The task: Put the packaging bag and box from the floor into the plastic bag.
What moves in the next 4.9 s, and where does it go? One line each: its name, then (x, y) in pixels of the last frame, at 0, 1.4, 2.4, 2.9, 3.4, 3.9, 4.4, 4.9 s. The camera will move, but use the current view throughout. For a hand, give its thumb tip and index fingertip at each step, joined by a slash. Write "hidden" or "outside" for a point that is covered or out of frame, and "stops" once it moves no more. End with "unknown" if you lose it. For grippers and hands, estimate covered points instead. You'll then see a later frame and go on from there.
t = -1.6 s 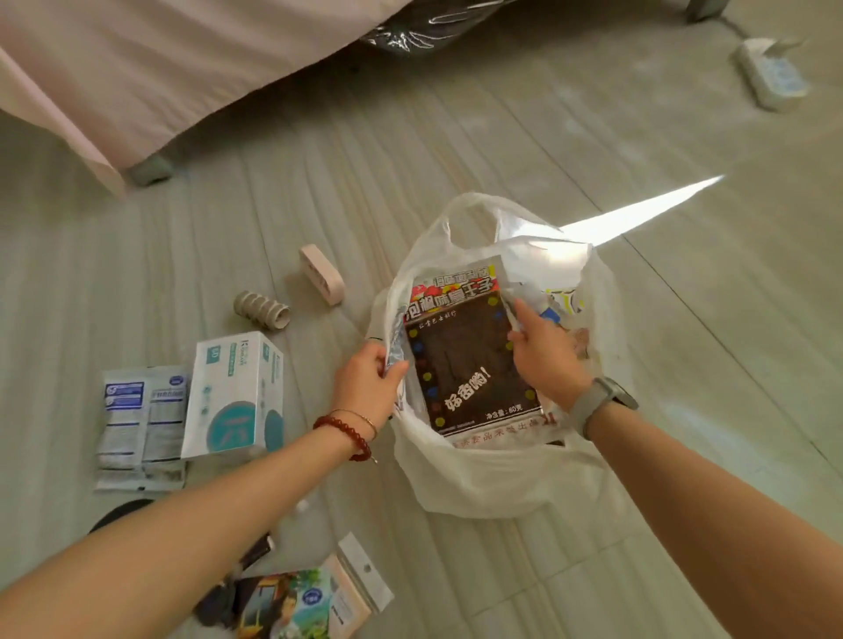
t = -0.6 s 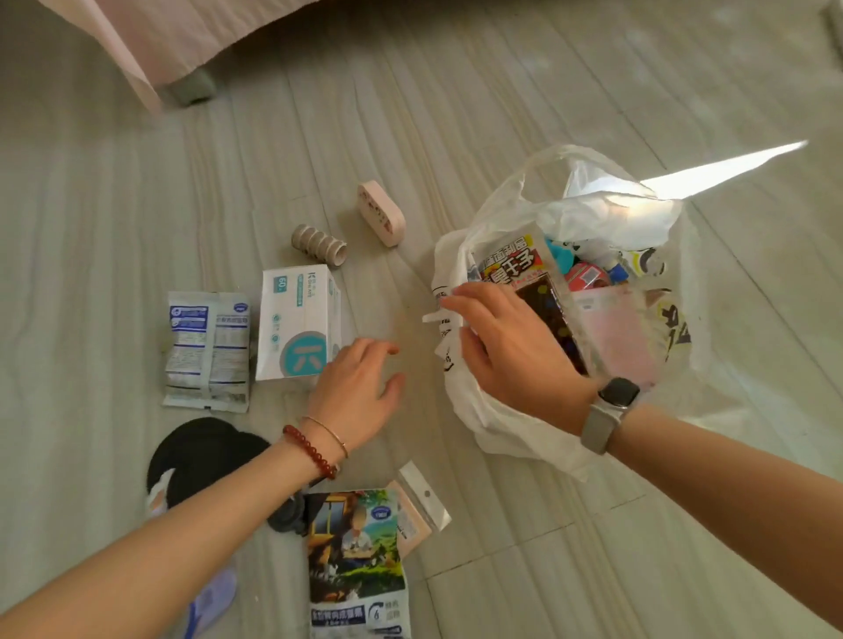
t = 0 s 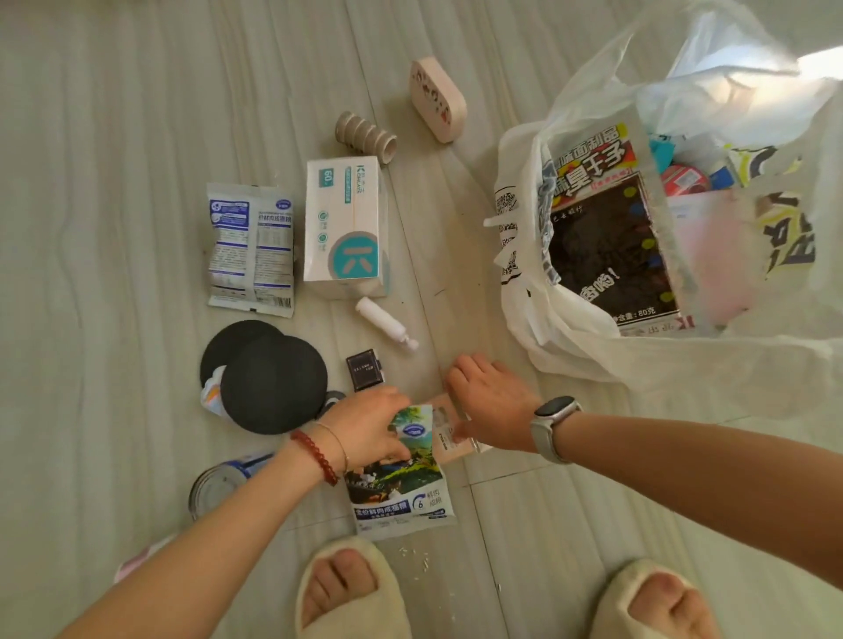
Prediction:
white plastic bag: (672, 237) (656, 246) (676, 218) (666, 225) stops
colorful picture packet: (398, 472) (611, 256) (602, 173) (599, 200) (596, 224) stops
flat peach package: (454, 428) (665, 228) (595, 245) (589, 253) (583, 261) stops
small black gadget with keychain: (365, 369) (365, 369) (365, 369) (365, 369) (365, 369) (442, 283) (756, 1) (665, 173)
small white spray bottle: (385, 323) (385, 323) hidden hidden (380, 323) (567, 182) (732, 181) (705, 196)
left hand: (417, 446)/(406, 412) (535, 336)/(533, 303) (576, 256)/(556, 257) (455, 255)/(462, 237) (372, 373)/(367, 337) (465, 291)/(451, 260) outside (650, 250)/(632, 216)
right hand: (451, 428)/(447, 380) (725, 194)/(732, 151) (598, 226)/(600, 201) (546, 169)/(529, 125) (402, 346)/(410, 327) (566, 235)/(575, 204) (751, 203)/(751, 207) (700, 229)/(731, 199)

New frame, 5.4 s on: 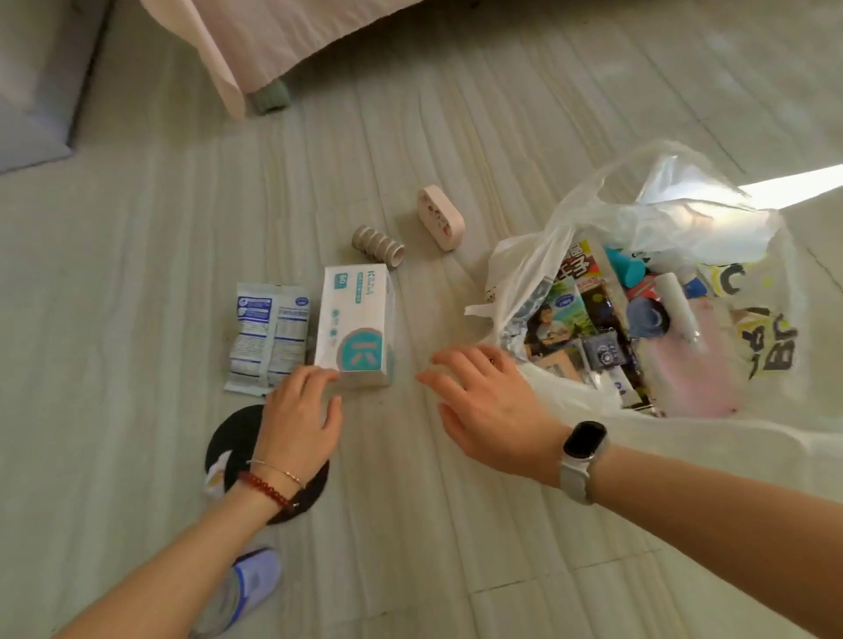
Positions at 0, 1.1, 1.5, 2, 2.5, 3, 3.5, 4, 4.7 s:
white plastic bag: (652, 316) (652, 316) (652, 316) (652, 316) (647, 336) (614, 339) stops
black round disc: (234, 441) (212, 412) (393, 309) (649, 317) (654, 337) stops
black round disc: (296, 487) (316, 444) (513, 312) (735, 254) (733, 309) stops
white and blue packet: (269, 339) (269, 339) (269, 339) (269, 339) (269, 339) (269, 339) (273, 344) (246, 339) (532, 258)
white and teal box: (356, 321) (356, 321) (356, 321) (356, 321) (356, 321) (356, 321) (359, 309) (382, 326) (670, 256)
left hand: (342, 395)/(338, 381) (198, 384)/(198, 380) (371, 277)/(369, 272) (633, 286)/(627, 263) (555, 316)/(561, 293) (328, 342)/(306, 320) (269, 335)/(228, 328) (233, 337)/(208, 336) (516, 243)/(499, 221)
right hand: (445, 405)/(428, 379) (323, 427)/(315, 418) (550, 273)/(534, 258) (813, 239)/(827, 220) (611, 359)/(605, 301) (507, 294)/(499, 274) (311, 364)/(317, 351) (362, 368)/(372, 308) (696, 257)/(726, 208)

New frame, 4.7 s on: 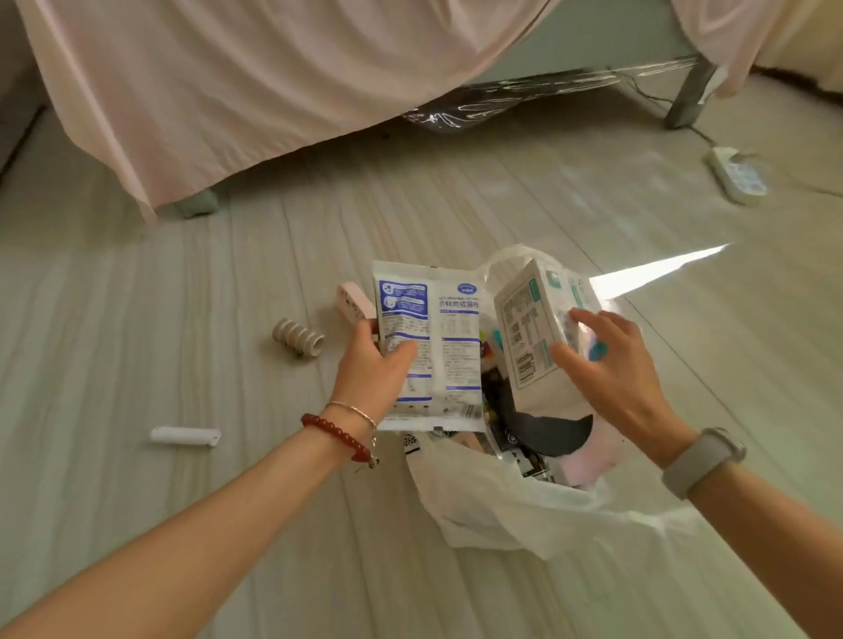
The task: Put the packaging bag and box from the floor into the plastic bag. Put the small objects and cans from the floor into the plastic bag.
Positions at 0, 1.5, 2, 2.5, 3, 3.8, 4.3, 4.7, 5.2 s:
white plastic bag: (520, 441) (543, 420) stops
white and blue packet: (429, 347) (492, 389) stops
white and teal box: (548, 336) (614, 377) stops
beige ribbed spool: (299, 339) (299, 339) (299, 339) (299, 339) (298, 346) (512, 400) (512, 415) stops
pink decorated case: (354, 304) (354, 304) (354, 304) (352, 310) (359, 318) (555, 373) (523, 379) stops
small blue cartoon pouch: (136, 581) (136, 581) (136, 581) (136, 581) (136, 581) (136, 581) (133, 580) (131, 579) (112, 541)
left hand: (412, 335)/(397, 318) (421, 398)/(404, 374) (313, 427)/(288, 388) (292, 379)/(281, 343) (309, 347)/(290, 331) (520, 416)/(501, 363) (317, 435)/(307, 410) (155, 584)/(149, 534) (143, 540)/(118, 498)
right hand: (549, 341)/(565, 303) (466, 432)/(462, 425) (356, 339)/(363, 315) (364, 323)/(373, 318) (360, 321)/(370, 328) (582, 359)/(583, 347) (421, 415)/(404, 397) (219, 459)/(211, 427) (211, 450)/(221, 441)

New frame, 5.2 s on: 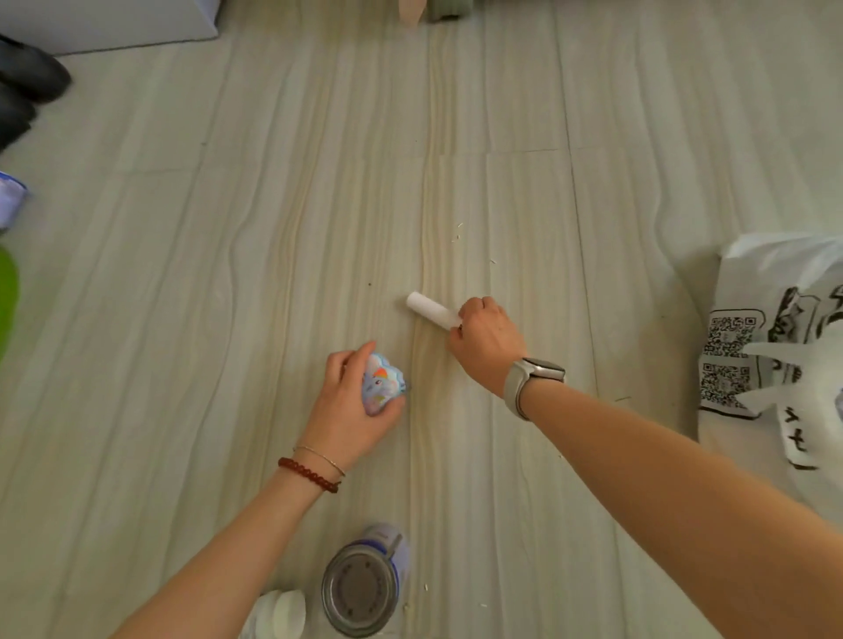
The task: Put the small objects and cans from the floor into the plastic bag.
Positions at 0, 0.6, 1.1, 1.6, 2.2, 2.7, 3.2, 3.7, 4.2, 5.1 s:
white plastic bag: (777, 362) (777, 362) (777, 362) outside outside outside outside outside outside outside
white cylindrical tube: (435, 311) outside outside outside outside outside outside hidden hidden hidden
small blue cartoon pouch: (382, 383) outside outside outside (840, 407) (840, 407) (840, 407) hidden hidden hidden
white pill bottle with pink label: (274, 617) (274, 617) (274, 617) (274, 617) (274, 617) (274, 623) (442, 393) outside outside outside
blue can: (365, 581) (365, 581) (365, 581) (365, 581) (365, 581) (369, 577) (601, 443) outside outside outside
left hand: (412, 395)/(377, 339) outside outside outside/(807, 408) (526, 373)/(519, 343) outside/(288, 570) (473, 418)/(440, 356) outside outside outside
right hand: (462, 319)/(466, 311) outside outside outside (687, 484)/(657, 435) (370, 629)/(341, 530) (567, 494)/(588, 364) outside outside outside

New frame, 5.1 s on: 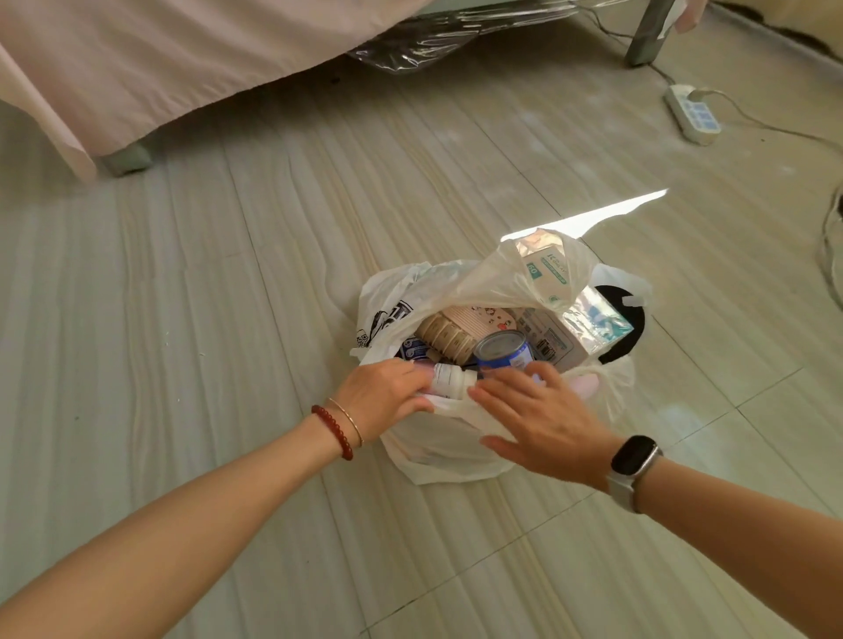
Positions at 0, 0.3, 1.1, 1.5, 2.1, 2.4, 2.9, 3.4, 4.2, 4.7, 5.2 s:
white plastic bag: (494, 362) (494, 367) (466, 348) (466, 348) (466, 348) (466, 348) (466, 348) (466, 348) (466, 348) (467, 377) (484, 380)
red can: hidden hidden outside outside outside outside outside outside (612, 365) (522, 275) (535, 332)
orange and pink toy with clear tube: hidden hidden outside outside outside outside outside (648, 343) (460, 316) (495, 365) (495, 365)
left hand: (436, 398)/(423, 394) (457, 351)/(446, 353) (542, 383)/(556, 352) outside outside outside outside (746, 416)/(724, 316) (490, 342)/(473, 276) (445, 267)/(418, 292) (403, 240)/(403, 276)
right hand: (483, 434)/(477, 384) (517, 384)/(501, 351) (625, 388)/(617, 348) outside outside outside outside outside (595, 327)/(649, 302) (508, 255)/(564, 234) (510, 329)/(526, 279)

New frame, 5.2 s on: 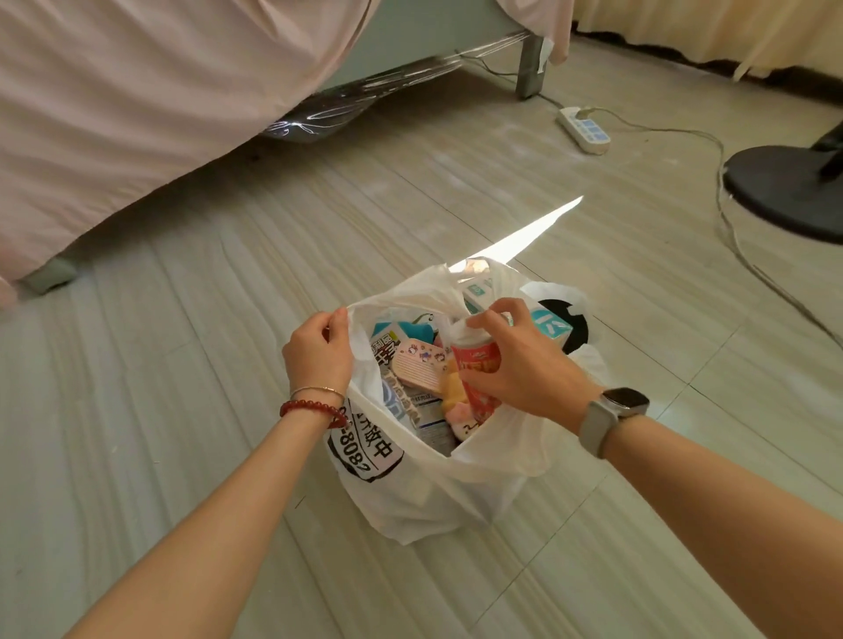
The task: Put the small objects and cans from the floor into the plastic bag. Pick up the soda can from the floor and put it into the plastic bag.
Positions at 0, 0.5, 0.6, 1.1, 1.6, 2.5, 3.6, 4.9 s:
white plastic bag: (454, 415) (459, 411) (451, 409) (453, 422) (467, 420) (381, 409) hidden hidden
red can: (477, 366) (417, 440) (417, 440) hidden hidden hidden hidden hidden
left hand: (337, 304)/(344, 339) (333, 322)/(333, 363) (334, 328)/(337, 367) (483, 312)/(475, 296) (467, 230)/(466, 254) (243, 224)/(240, 266) unknown
right hand: (456, 367)/(461, 316) (441, 409)/(431, 357) (490, 408)/(484, 359) (604, 399)/(622, 399) (627, 382)/(638, 388) (518, 283)/(522, 282) unknown

